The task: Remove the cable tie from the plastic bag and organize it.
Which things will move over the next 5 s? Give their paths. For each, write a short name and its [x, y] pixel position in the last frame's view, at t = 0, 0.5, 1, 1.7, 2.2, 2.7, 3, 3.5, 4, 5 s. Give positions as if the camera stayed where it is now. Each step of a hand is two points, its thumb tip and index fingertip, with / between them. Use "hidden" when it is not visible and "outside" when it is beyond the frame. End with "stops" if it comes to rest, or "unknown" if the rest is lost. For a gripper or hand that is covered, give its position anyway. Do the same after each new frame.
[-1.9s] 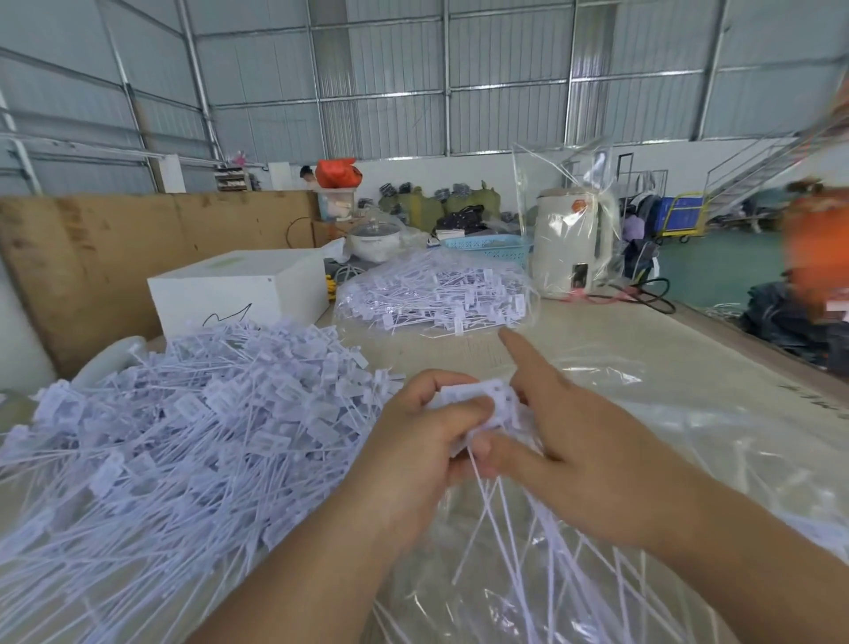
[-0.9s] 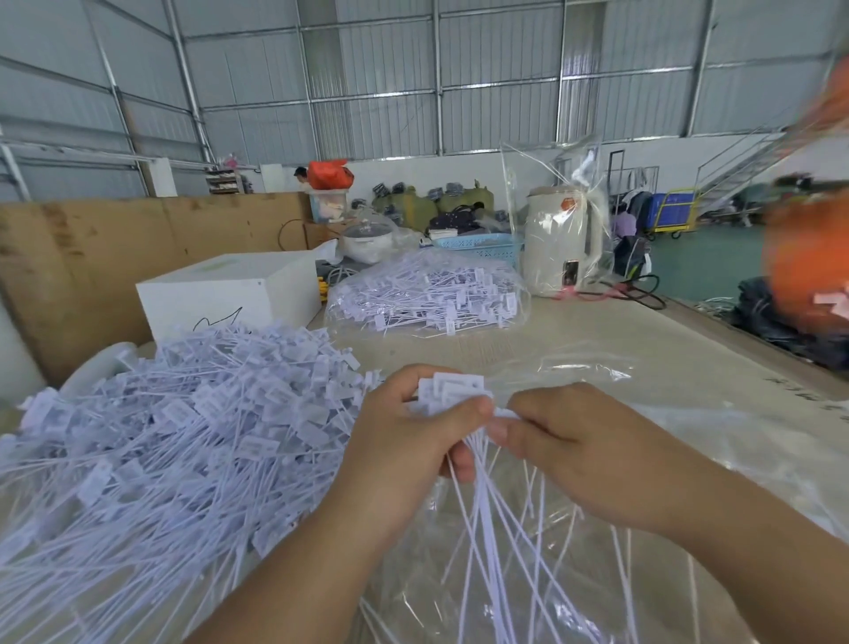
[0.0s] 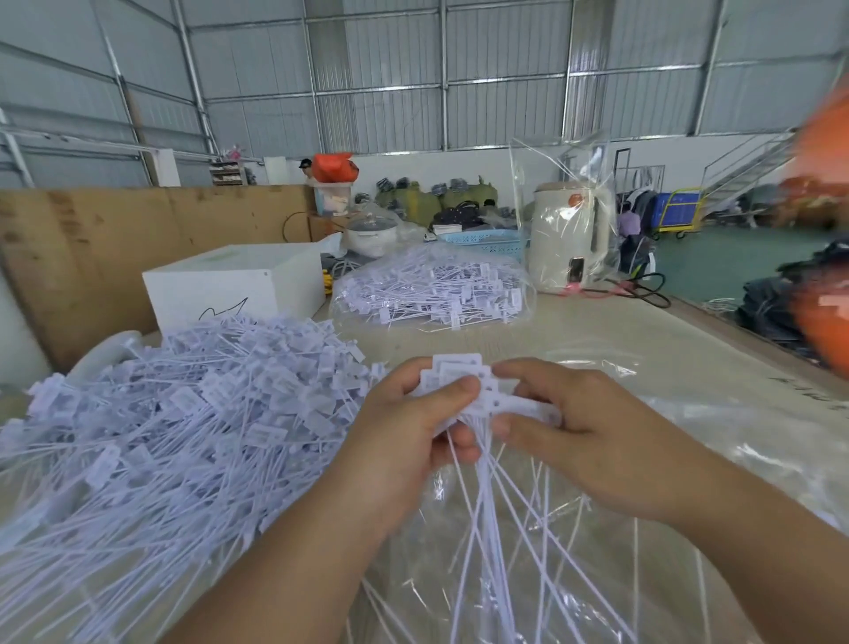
bunch of white cable ties: [484, 438] [488, 421] [467, 409] [454, 390] [483, 381] [326, 354] [344, 400] hidden hidden hidden
strip of white cable ties: [710, 505] [710, 505] [710, 505] [710, 505] [710, 505] [710, 505] [710, 505] [710, 505] [588, 521] [609, 442]
clear plastic bag: [624, 511] [624, 511] [624, 511] [624, 511] [624, 511] [624, 511] [624, 511] [569, 486] [563, 470] [571, 477]
left hand: [483, 383]/[478, 372] [460, 353]/[457, 346] [453, 347]/[453, 342] [445, 339]/[436, 338] [541, 394]/[507, 374] [321, 350]/[309, 330] [363, 359]/[340, 320] [437, 439]/[467, 419] [474, 437]/[450, 426] [497, 458]/[485, 421]
right hand: [486, 415]/[476, 398] [488, 364]/[493, 407] [467, 390]/[477, 375] [435, 474]/[412, 399] [462, 439]/[434, 403] [435, 480]/[427, 431] [458, 518]/[444, 484] [493, 440]/[507, 462] [470, 506]/[463, 429] [482, 410]/[490, 391]

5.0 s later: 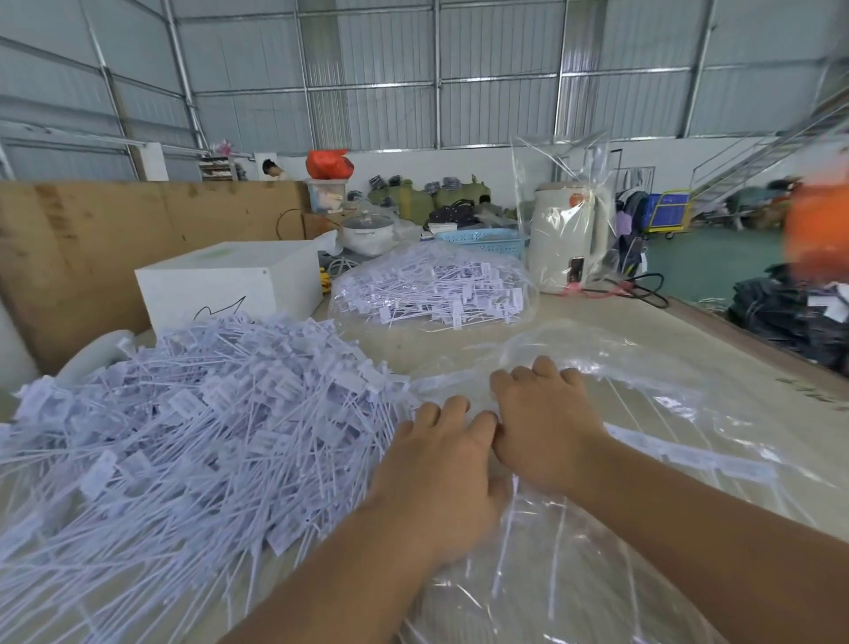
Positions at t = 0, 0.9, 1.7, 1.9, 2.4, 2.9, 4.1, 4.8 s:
strip of white cable ties: [637, 449] [581, 478] [590, 454] [584, 450] [593, 494] [592, 431] [601, 414] [577, 433]
clear plastic bag: [597, 485] [605, 504] [607, 509] [598, 513] [617, 522] [606, 520] [607, 516] [622, 529]
left hand: [510, 462]/[495, 424] [482, 414]/[474, 382] [464, 375]/[462, 356] [473, 403]/[478, 376] [479, 422]/[489, 397] [470, 363]/[494, 405] [531, 404]/[527, 411] [516, 377]/[527, 426]
right hand: [491, 413]/[498, 393] [519, 411]/[467, 373] [549, 420]/[550, 413] [574, 432]/[550, 397] [474, 431]/[485, 423] [547, 394]/[542, 379] [583, 385]/[557, 378] [540, 407]/[512, 391]

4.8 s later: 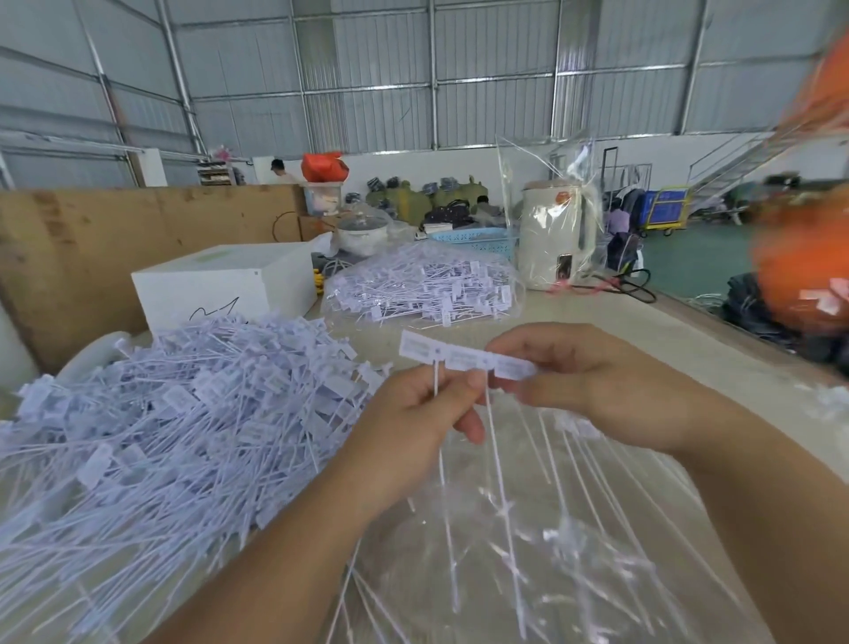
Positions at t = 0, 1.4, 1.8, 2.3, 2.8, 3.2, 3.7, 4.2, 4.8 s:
strip of white cable ties: [517, 405] [504, 421] [485, 415] [486, 434] [483, 390] [466, 439] [458, 426] [451, 402] [461, 446]
left hand: [484, 365]/[496, 410] [425, 339]/[442, 361] [427, 336]/[450, 349] [454, 354]/[468, 372] [390, 337]/[408, 348] [487, 363]/[484, 384] [442, 349]/[444, 369] [407, 332]/[413, 339] [474, 368]/[472, 390]
right hand: [507, 391]/[482, 378] [461, 358]/[455, 374] [474, 357]/[461, 319] [472, 411]/[496, 424] [487, 334]/[520, 357] [446, 411]/[440, 320] [450, 396]/[470, 404] [464, 342]/[484, 366] [446, 410]/[439, 330]

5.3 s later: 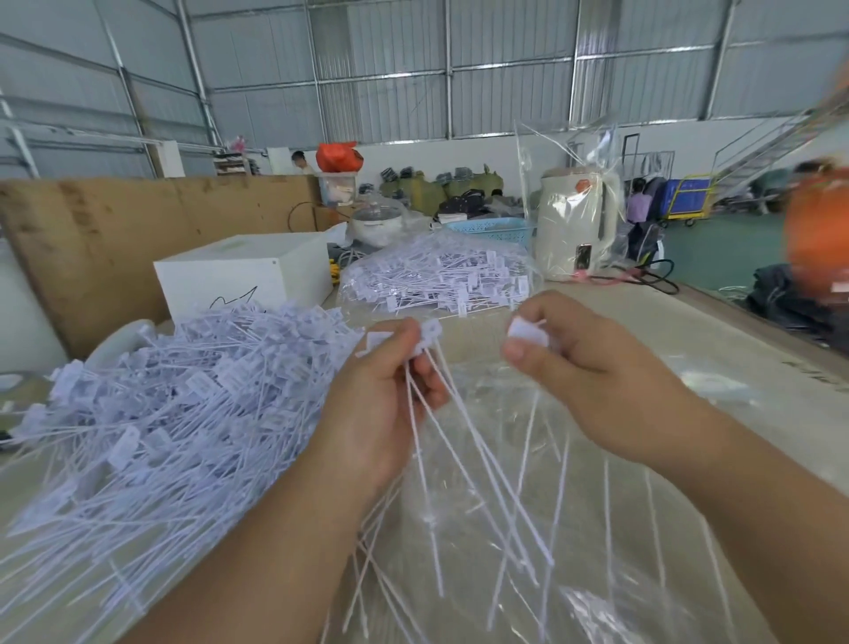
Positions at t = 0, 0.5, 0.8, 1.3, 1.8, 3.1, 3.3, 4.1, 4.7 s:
strip of white cable ties: [458, 398] [474, 429] [473, 407] [479, 437] [473, 417] [461, 416] [457, 416] [477, 436] [465, 404]
left hand: [423, 323]/[423, 337] [490, 370]/[485, 373] [472, 339]/[468, 351] [502, 362]/[500, 371] [472, 347]/[469, 353] [477, 347]/[464, 347] [463, 338]/[448, 343] [502, 358]/[504, 355] [446, 330]/[440, 333]
right hand: [512, 337]/[516, 343] [464, 407]/[459, 350] [481, 370]/[535, 394] [467, 405]/[466, 312] [481, 381]/[530, 409] [485, 391]/[528, 407] [481, 387]/[526, 405] [466, 413]/[453, 318] [505, 354]/[544, 386]

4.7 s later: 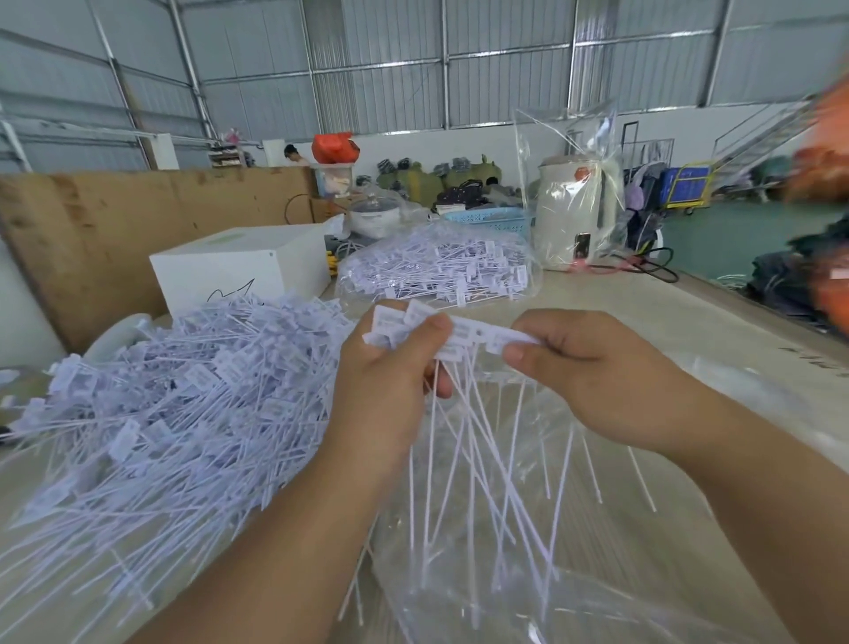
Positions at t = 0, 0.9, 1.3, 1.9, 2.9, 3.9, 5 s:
strip of white cable ties: [464, 392] [482, 410] [477, 389] [481, 403] [499, 410] [382, 303] hidden
left hand: [444, 318]/[438, 322] [495, 344]/[488, 340] [465, 320]/[448, 312] [487, 346]/[490, 338] [501, 336]/[536, 337] [415, 319]/[428, 297] [432, 347]/[421, 310]
right hand: [504, 342]/[543, 373] [482, 373]/[461, 327] [505, 315]/[532, 365] [489, 333]/[488, 366] [472, 387]/[472, 362] [482, 348]/[491, 329] [542, 459]/[554, 451]

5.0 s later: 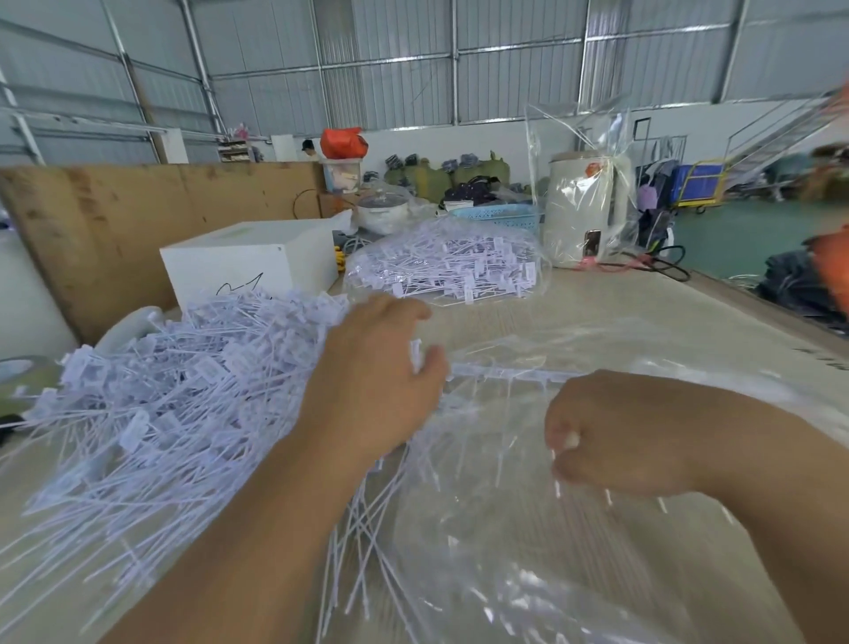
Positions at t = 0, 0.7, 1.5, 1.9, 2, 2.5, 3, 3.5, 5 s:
strip of white cable ties: [550, 392] [629, 402] [590, 388] [590, 356] [603, 337] [608, 362] [505, 382] [537, 369] [571, 458]
clear plastic bag: [604, 489] [602, 478] [612, 469] [601, 464] [600, 459] [596, 463] [611, 470] stops
left hand: [442, 341]/[431, 304] [440, 395]/[468, 388] [433, 378]/[451, 373] [484, 412]/[470, 371] [493, 374]/[475, 376] [460, 372]/[430, 336] [474, 346]/[472, 327] [443, 333]/[465, 321] [467, 313]/[484, 357]
right hand: [552, 456]/[564, 448] [486, 412]/[524, 439] [594, 365]/[579, 374] [584, 305]/[598, 325] [606, 290]/[617, 310] [615, 296]/[632, 311] [517, 375]/[505, 401] [529, 332]/[546, 354] [470, 379]/[463, 337]

